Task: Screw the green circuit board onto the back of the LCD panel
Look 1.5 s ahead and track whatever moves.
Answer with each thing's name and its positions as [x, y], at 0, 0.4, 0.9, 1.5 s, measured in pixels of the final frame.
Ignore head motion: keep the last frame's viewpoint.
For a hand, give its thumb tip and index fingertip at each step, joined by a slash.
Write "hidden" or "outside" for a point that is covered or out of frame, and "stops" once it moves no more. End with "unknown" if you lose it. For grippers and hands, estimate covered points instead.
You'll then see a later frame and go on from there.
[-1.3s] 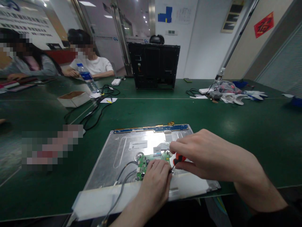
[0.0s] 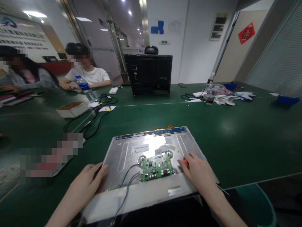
silver LCD panel: [151, 165] [175, 158] [201, 156] [217, 145]
orange and black screwdriver: [186, 163] [203, 149] [220, 147] [234, 136]
left hand: [107, 167]/[107, 169] [133, 162]/[134, 162] [168, 190]/[167, 161] [200, 187]/[192, 158]
right hand: [180, 161]/[184, 164] [196, 146]/[202, 154] [214, 145]/[213, 146] [230, 135]/[229, 136]

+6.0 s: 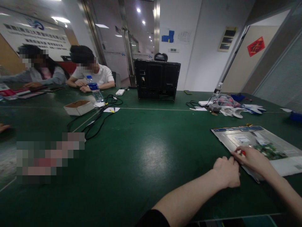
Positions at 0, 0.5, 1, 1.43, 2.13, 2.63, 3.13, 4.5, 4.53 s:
silver LCD panel: [259, 148] [264, 137] [259, 145] [254, 154] [214, 167] [192, 170] [166, 171] [154, 176] [154, 176]
orange and black screwdriver: [243, 153] [237, 154] [230, 156] [224, 158] [221, 164] [218, 170] [222, 172] [183, 159] [182, 158]
left hand: [242, 176]/[235, 164] [232, 206]/[227, 189] [196, 216]/[202, 209] [194, 219]/[198, 198] [175, 151]/[172, 141] [150, 153]/[152, 144] [127, 151]/[129, 142] [134, 161]/[137, 163] [135, 160]/[138, 163]
right hand: [234, 150]/[237, 152] [252, 150]/[252, 154] unknown

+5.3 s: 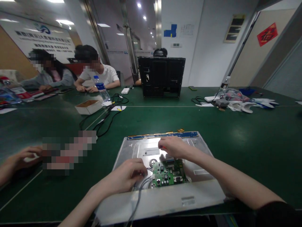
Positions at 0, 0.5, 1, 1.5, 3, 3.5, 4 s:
green circuit board: [169, 173] [169, 173] [169, 173] [172, 170] [170, 172] [169, 173] [167, 159]
orange and black screwdriver: hidden hidden [182, 157] [184, 149] [188, 156] [189, 166] [190, 155]
left hand: [142, 176]/[146, 180] [146, 159]/[147, 162] [152, 149]/[151, 150] [153, 155]/[155, 157] [156, 166]/[162, 164] [154, 165]/[161, 164] [155, 167]/[154, 170]
right hand: [163, 149]/[160, 150] [164, 147]/[160, 146] [175, 169]/[176, 162] [175, 156]/[176, 156] [185, 167]/[178, 157] [187, 170]/[181, 165] [183, 157]/[178, 160]

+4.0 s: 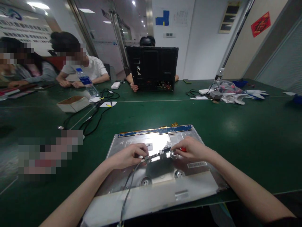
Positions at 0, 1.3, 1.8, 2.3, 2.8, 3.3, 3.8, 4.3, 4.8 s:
green circuit board: [159, 155] [161, 169] stops
orange and black screwdriver: [183, 149] [182, 160] [181, 159] [190, 148] [189, 144] [184, 138] [155, 129] [159, 130] [158, 132]
left hand: [147, 165]/[146, 167] [147, 167]/[151, 162] [147, 178]/[154, 161] [147, 175]/[153, 158] [140, 150]/[141, 150] [143, 155]/[143, 156] [149, 157]/[148, 159] [144, 160]/[147, 161] [145, 162]/[147, 162]
right hand: [175, 153]/[171, 156] [178, 177]/[169, 157] [179, 175]/[170, 157] [177, 156]/[173, 152] [187, 132]/[181, 138] [181, 124]/[182, 134] [155, 126]/[157, 126] [160, 126]/[165, 123] [158, 127]/[162, 124]

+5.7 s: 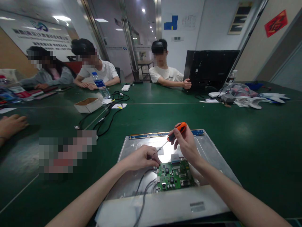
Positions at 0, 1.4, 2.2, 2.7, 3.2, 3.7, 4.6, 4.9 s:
orange and black screwdriver: [174, 135] [169, 144] [164, 147] [163, 146] [161, 146] stops
left hand: [161, 167]/[160, 167] [159, 167]/[159, 168] [159, 166]/[155, 169] [158, 165]/[153, 167] [158, 165]/[154, 167] [158, 165]/[154, 167] [157, 164]/[152, 165] [157, 164]/[152, 165]
right hand: [174, 129]/[175, 129] [162, 150]/[166, 129] [159, 155]/[163, 132] [159, 155]/[163, 133] [160, 156]/[162, 133] stops

